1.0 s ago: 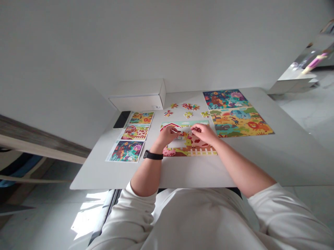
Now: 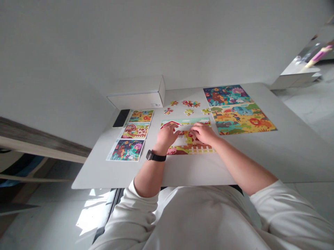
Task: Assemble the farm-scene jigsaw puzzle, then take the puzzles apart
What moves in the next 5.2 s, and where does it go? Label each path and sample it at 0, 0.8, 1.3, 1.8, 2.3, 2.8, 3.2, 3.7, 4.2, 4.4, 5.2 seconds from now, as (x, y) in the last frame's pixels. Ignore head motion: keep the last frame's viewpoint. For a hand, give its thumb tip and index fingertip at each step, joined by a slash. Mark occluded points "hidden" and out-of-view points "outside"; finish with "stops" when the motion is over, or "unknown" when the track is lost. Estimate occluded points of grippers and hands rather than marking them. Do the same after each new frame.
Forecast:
yellow and brown puzzle piece: (174, 103) (174, 103) (174, 103) (174, 103) (174, 103) (174, 103) (174, 103) (174, 103) (173, 104) (173, 104) (190, 125)
left hand: (179, 132)/(179, 128) (182, 134)/(184, 133) (166, 132)/(166, 126) (166, 133)/(169, 128) (171, 131)/(172, 128) (180, 135)/(180, 132) (172, 132)/(178, 129) (170, 132)/(175, 130) (167, 126)/(169, 120) (167, 124)/(168, 121) (179, 123)/(179, 122)
right hand: (195, 132)/(188, 132) (195, 134)/(188, 136) (203, 134)/(200, 125) (205, 137)/(202, 127) (205, 133)/(203, 125) (201, 127)/(199, 125) (199, 123)/(197, 123) (183, 111)/(181, 111) (176, 105)/(173, 101) (174, 107)/(172, 102) (193, 124)/(191, 115)

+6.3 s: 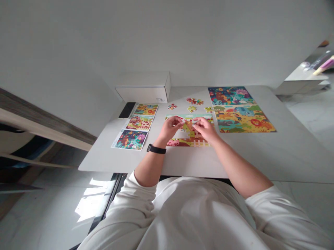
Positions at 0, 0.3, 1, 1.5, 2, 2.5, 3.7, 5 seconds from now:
yellow and brown puzzle piece: (188, 124) (189, 127) (186, 129) (185, 131) (173, 129) (174, 133) (172, 133) (175, 133)
left hand: (186, 122)/(181, 123) (182, 123)/(183, 119) (182, 129)/(183, 129) (181, 130)/(183, 131) (172, 127)/(172, 127) (173, 132)/(172, 132) (171, 133)/(170, 129) (172, 124)/(172, 118)
right hand: (192, 126)/(192, 121) (194, 126)/(194, 121) (191, 130)/(189, 126) (190, 133)/(188, 129) (191, 131)/(188, 128) (188, 135)/(184, 132) (180, 144)/(176, 139) (200, 130)/(199, 124)

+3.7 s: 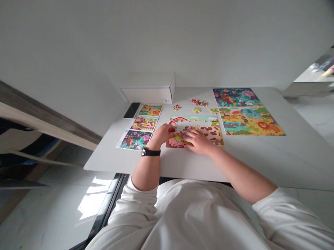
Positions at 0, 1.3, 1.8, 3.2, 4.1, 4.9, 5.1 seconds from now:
lime green puzzle piece: (214, 111) (214, 111) (214, 111) (214, 112) (207, 115) (200, 119) (194, 117)
left hand: (175, 134)/(174, 131) (176, 126)/(177, 119) (177, 126)/(178, 121) (174, 121)/(174, 109) (176, 119)/(178, 113) (196, 123)/(194, 121) (192, 120)/(190, 118)
right hand: (184, 145)/(181, 141) (205, 132)/(204, 126) (205, 133)/(204, 126) (216, 115)/(214, 109) (208, 115)/(211, 113) (204, 117)/(205, 117) (207, 116)/(206, 114)

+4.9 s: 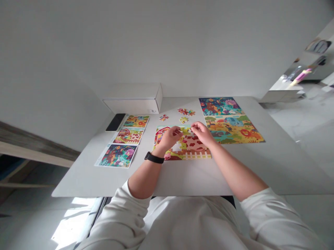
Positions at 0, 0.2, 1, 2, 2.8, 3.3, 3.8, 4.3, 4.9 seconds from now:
lime green puzzle piece: (186, 131) (181, 128) (183, 131) (189, 127) (200, 122) (192, 132) stops
left hand: (183, 134)/(181, 132) (179, 131)/(177, 129) (181, 133)/(181, 130) (174, 129)/(174, 123) (175, 130)/(175, 124) (184, 138)/(187, 133) (191, 146)/(193, 138) (193, 145)/(194, 138) (194, 144)/(194, 138)
right hand: (191, 128)/(191, 127) (193, 127)/(193, 125) (189, 135)/(184, 131) (194, 131)/(190, 126) (203, 126)/(201, 121) (198, 134)/(194, 133) (198, 134)/(194, 134) (197, 135)/(193, 135) (196, 136)/(193, 137)

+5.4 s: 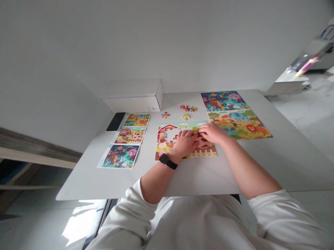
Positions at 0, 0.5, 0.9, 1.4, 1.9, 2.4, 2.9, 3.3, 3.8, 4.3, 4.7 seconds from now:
yellow-green patterned puzzle piece: (186, 117) (186, 117) (186, 117) (186, 117) (187, 117) (193, 120) (188, 127) (187, 128) (187, 127) (188, 131) (187, 131)
left hand: (199, 142)/(199, 136) (199, 145)/(198, 136) (188, 135)/(187, 127) (161, 118)/(162, 116) (160, 117)/(161, 116) (177, 123)/(176, 120) (185, 132)/(184, 127) (184, 132)/(182, 127) (182, 131)/(180, 125) (182, 134)/(185, 131) (185, 138)/(188, 135)
right hand: (201, 133)/(197, 134) (200, 133)/(196, 133) (201, 133)/(197, 131) (194, 118)/(190, 116) (190, 119)/(186, 115) (194, 121)/(197, 117) (191, 129)/(192, 125) (193, 128)/(193, 124) (193, 132)/(188, 129) stops

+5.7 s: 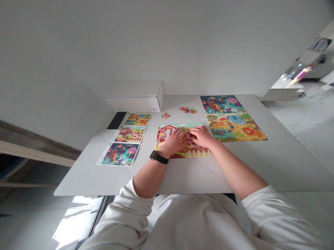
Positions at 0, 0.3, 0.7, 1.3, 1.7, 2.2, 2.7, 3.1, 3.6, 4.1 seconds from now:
red and white puzzle piece: (165, 116) (165, 116) (165, 116) (165, 116) (165, 116) (165, 116) (165, 115) (172, 117) (174, 127) (174, 127)
left hand: (187, 142)/(188, 134) (173, 140)/(171, 126) (164, 151)/(166, 130) (167, 142)/(167, 128) (161, 124)/(158, 119) (167, 119)/(161, 117) (165, 119)/(162, 115) (172, 118)/(167, 114) (173, 126)/(168, 123) (174, 127)/(170, 124)
right hand: (191, 138)/(187, 133) (196, 138)/(194, 129) (199, 147)/(195, 132) (199, 132)/(198, 127) (201, 124)/(198, 124) (201, 122)/(197, 123) (201, 123)/(196, 124) (199, 124)/(195, 124) (181, 133)/(176, 124) (180, 133)/(176, 129)

